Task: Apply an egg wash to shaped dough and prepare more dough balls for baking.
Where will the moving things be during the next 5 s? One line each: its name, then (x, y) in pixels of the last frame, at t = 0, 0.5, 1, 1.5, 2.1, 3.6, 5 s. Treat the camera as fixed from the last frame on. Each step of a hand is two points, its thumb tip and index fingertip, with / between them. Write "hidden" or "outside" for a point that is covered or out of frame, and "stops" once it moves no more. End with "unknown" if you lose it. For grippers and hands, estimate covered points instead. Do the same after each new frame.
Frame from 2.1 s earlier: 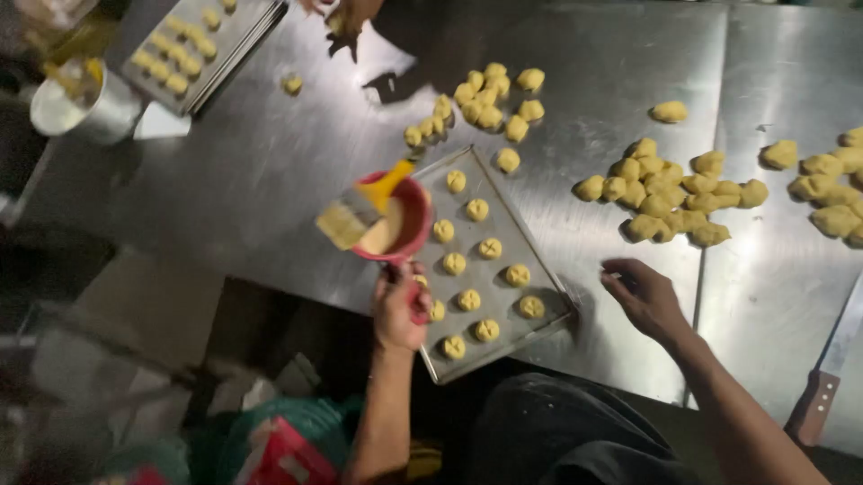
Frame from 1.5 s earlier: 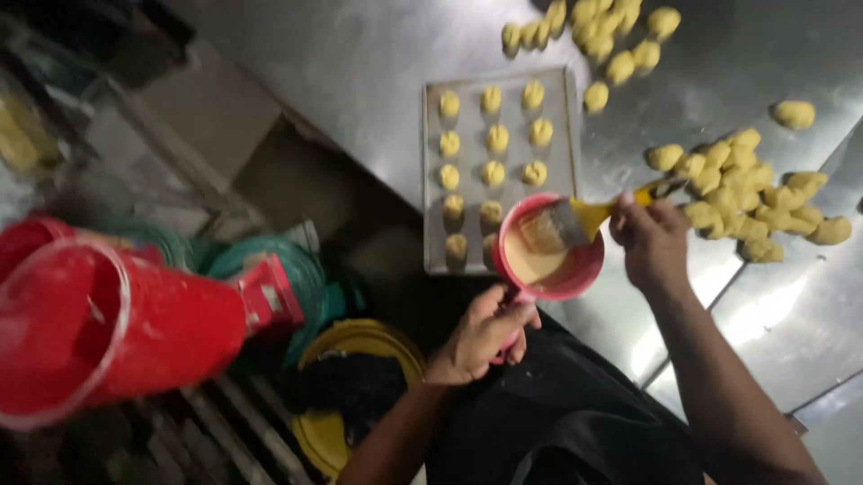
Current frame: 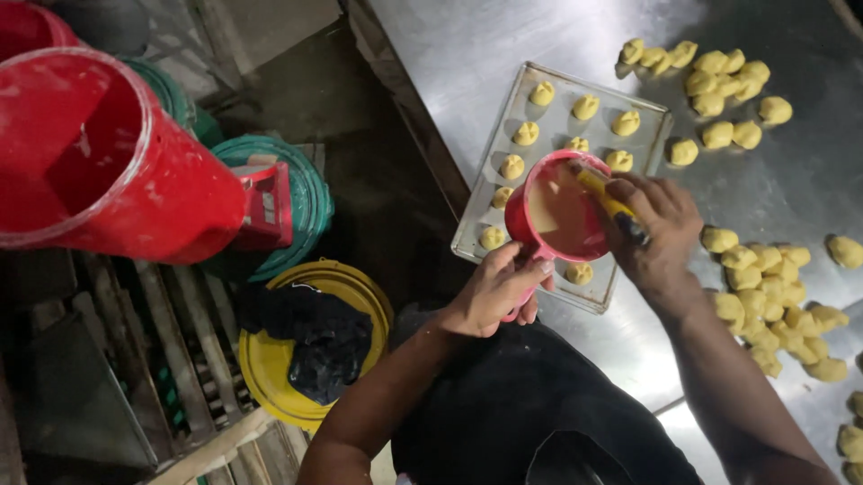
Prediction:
red plastic dipper: (564, 209) (545, 200) (536, 202) (533, 195) (476, 192) (376, 228) (388, 171)
yellow-handled pastry brush: (607, 199) (603, 174) (596, 180) (578, 175) (602, 150) (635, 145) (727, 161)
left hand: (548, 263)/(545, 274) (540, 252)/(539, 255) (537, 252)/(534, 253) (533, 249)/(531, 256) (480, 243)/(480, 242) (381, 286)/(382, 289) (383, 240)/(386, 241)
right hand: (603, 208)/(612, 189) (591, 184)/(604, 169) (576, 186)/(578, 176) (570, 186)/(583, 167) (594, 146)/(593, 146) (657, 147)/(658, 149) (703, 154)/(709, 152)

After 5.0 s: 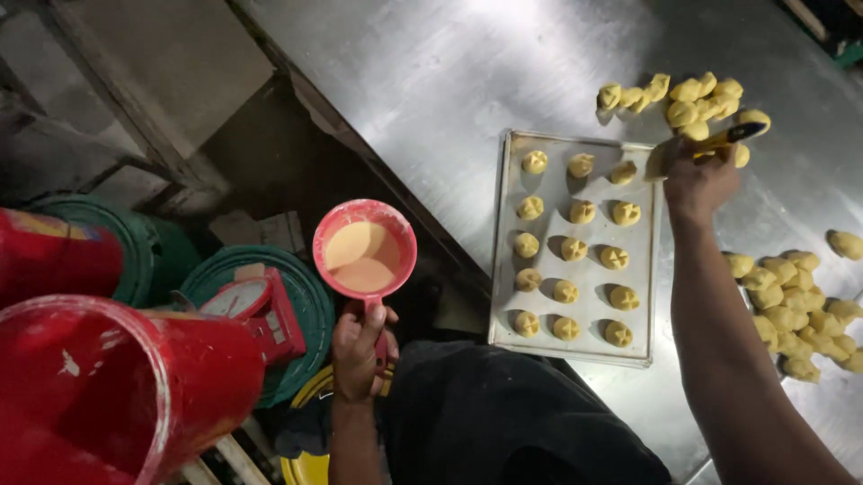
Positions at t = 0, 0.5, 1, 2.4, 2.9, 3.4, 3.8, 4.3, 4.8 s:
red plastic dipper: (365, 251) (414, 215) (460, 168) (455, 157) stops
yellow-handled pastry brush: (704, 145) (624, 217) (589, 279) (698, 423) (684, 433) (641, 434) (581, 422) (598, 384) (552, 326)
left hand: (377, 308)/(380, 305) (416, 268)/(420, 262) (457, 211)/(462, 211) (382, 316)/(377, 313) (388, 351)/(379, 357) (384, 362)/(367, 373) (378, 361)/(369, 363) (369, 360)/(360, 358) (370, 363)/(365, 364)
right hand: (678, 143)/(684, 139) (620, 242)/(619, 237) (586, 303)/(602, 288) (683, 419)/(702, 411) (663, 425)/(680, 421) (630, 431)/(645, 423) (584, 444)/(584, 418) (588, 387)/(597, 375) (549, 336)/(561, 323)

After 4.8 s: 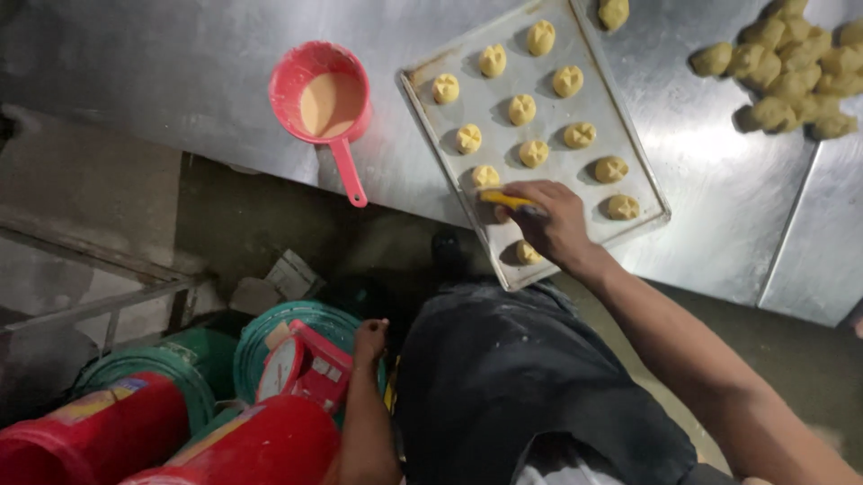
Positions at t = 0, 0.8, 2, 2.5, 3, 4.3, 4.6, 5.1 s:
yellow-handled pastry brush: (504, 199) (605, 65) (436, 81) outside outside (214, 16) stops
baking tray of shaped buns: (534, 143) (534, 143) (534, 143) (534, 143) (534, 143) (534, 143) (485, 103) (458, 100)
left hand: (387, 316)/(385, 319) (378, 319)/(373, 326) (378, 328)/(382, 331) (387, 334)/(397, 346) (369, 296)/(372, 297) (430, 237)/(437, 239) (441, 216)/(445, 232) (426, 235)/(414, 206)
right hand: (507, 211)/(510, 191) (609, 69)/(624, 69) (452, 81)/(449, 64) outside outside (593, 140)/(607, 112) (605, 170)/(620, 162) (592, 145)/(570, 153)

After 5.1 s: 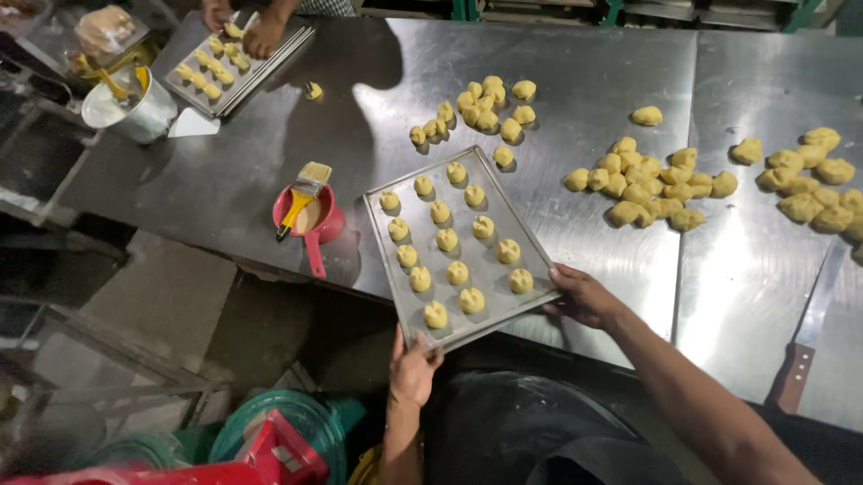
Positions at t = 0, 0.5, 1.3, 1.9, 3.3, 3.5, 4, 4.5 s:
baking tray of shaped buns: (456, 248) (332, 206) outside outside hidden hidden hidden hidden
left hand: (428, 335)/(421, 315) (367, 318)/(384, 279) (546, 340)/(584, 324) (800, 453)/(836, 441) unknown
right hand: (551, 271)/(538, 279) (519, 283)/(504, 258) outside outside outside outside outside outside

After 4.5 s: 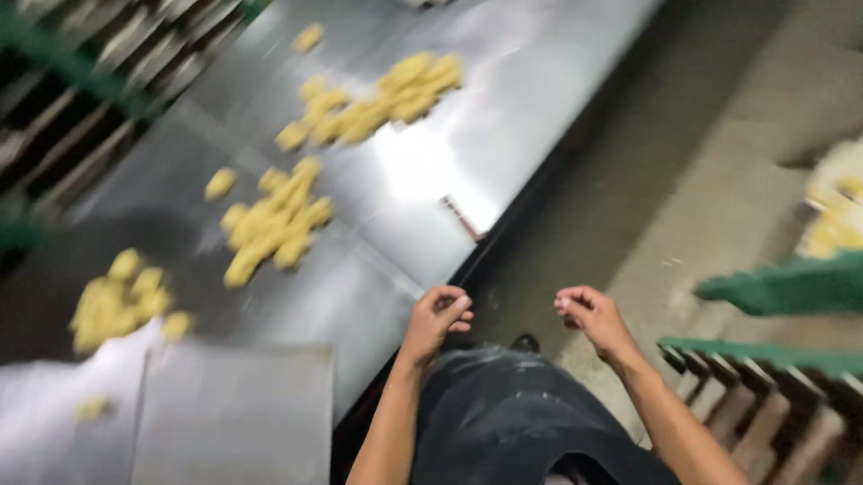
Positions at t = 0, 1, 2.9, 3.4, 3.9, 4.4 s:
wooden-handled knife: (449, 202) (497, 161) hidden hidden hidden hidden
yellow dough piece: hidden hidden hidden (461, 169) (398, 245) (358, 326)
yellow dough piece: hidden hidden hidden (461, 159) (405, 228) (419, 269)
left hand: (462, 300)/(462, 295) (383, 305)/(382, 306) (346, 428)/(348, 427) (336, 476)/(341, 465) (352, 359)/(341, 353) (372, 321)/(355, 318)
right hand: (565, 303)/(560, 298) (519, 202)/(530, 183) unknown

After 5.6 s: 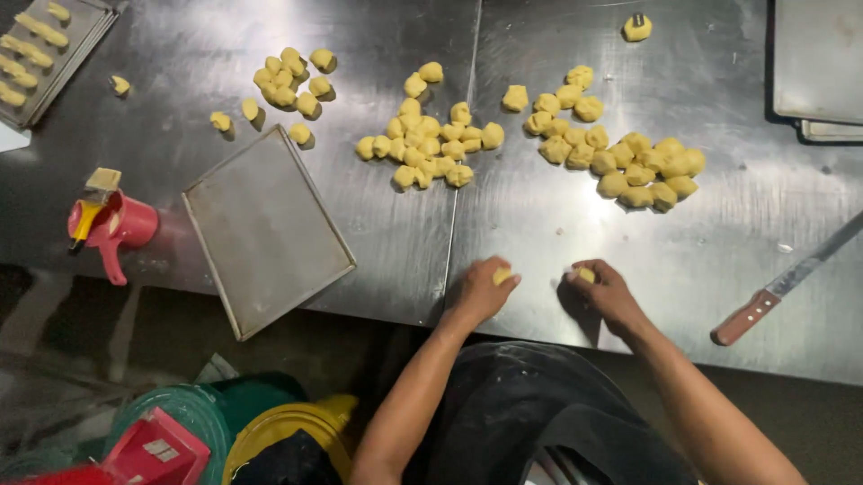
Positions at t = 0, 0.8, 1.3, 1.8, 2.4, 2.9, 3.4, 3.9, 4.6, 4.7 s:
bunch of dough pieces: (427, 145) (427, 145) (455, 167) (523, 131) (549, 120) stops
pair of dough pieces: (422, 78) (422, 78) (422, 78) (422, 78) (422, 78) (399, 90) hidden hidden hidden hidden
small metal blade: (638, 20) (638, 20) (638, 20) (638, 20) (638, 20) (549, 57) (470, 88) (402, 116) (379, 154) (377, 154)
left hand: (520, 281)/(509, 265) (380, 180)/(364, 178) (423, 150)/(403, 132) (520, 120)/(517, 83) (481, 133)/(478, 118) (367, 184)/(363, 178) (261, 149)/(251, 140) (369, 176)/(368, 165) (304, 132)/(291, 122) (307, 124)/(290, 113)
right hand: (570, 273)/(572, 267) (439, 114)/(443, 104) (412, 127)/(430, 122) (506, 67)/(512, 90) (548, 53)/(558, 41) (409, 99)/(406, 74) (521, 106)/(526, 92) (409, 128)/(407, 107) (389, 172)/(389, 165) (389, 172)/(389, 165)

